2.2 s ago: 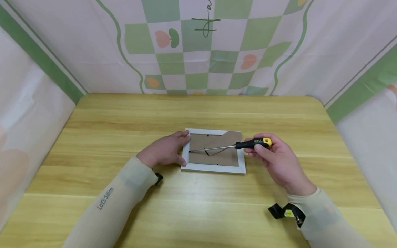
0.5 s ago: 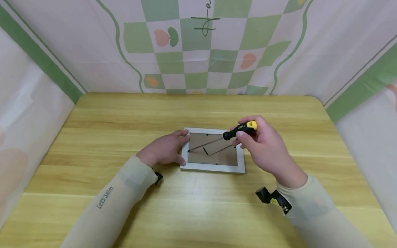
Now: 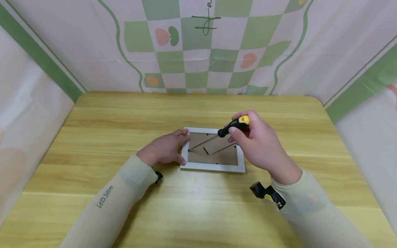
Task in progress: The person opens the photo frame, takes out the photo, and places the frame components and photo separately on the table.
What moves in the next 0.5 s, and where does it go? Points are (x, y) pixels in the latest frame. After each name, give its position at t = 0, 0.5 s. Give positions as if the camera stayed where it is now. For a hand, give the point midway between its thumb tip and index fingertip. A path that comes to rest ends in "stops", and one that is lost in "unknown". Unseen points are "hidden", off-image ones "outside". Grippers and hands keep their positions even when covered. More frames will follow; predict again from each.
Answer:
black and yellow screwdriver: (221, 134) (212, 130)
right hand: (239, 124) (226, 120)

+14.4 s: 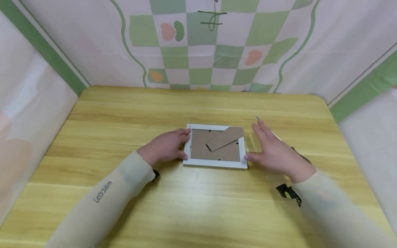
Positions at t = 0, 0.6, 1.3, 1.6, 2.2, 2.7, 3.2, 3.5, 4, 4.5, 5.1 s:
right hand: (257, 139) (244, 148) stops

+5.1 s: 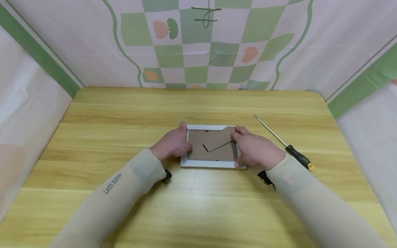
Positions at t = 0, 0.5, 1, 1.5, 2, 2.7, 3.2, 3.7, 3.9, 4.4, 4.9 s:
left hand: (195, 139) (196, 134) (200, 140) (200, 141) (199, 146) (199, 148) (200, 152) (202, 156) (202, 156) (199, 155) (202, 144)
right hand: (241, 148) (241, 148) (241, 148) (245, 153) (246, 151) (245, 141) (250, 138) (242, 155) (243, 155) (243, 154) (241, 148)

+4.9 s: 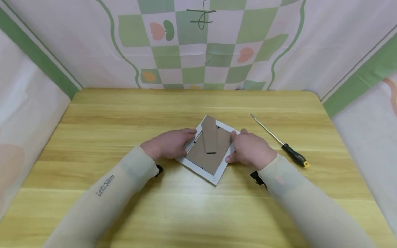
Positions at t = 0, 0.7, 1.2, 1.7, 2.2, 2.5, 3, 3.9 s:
black and yellow screwdriver: (282, 143) (282, 143) (282, 143) (282, 143) (282, 143) (282, 144) (280, 144) (263, 146)
left hand: (199, 143) (199, 146) (196, 155) (198, 158) stops
right hand: (237, 147) (237, 158) (237, 152) (236, 146) (273, 145) (302, 158) (303, 161) (292, 151)

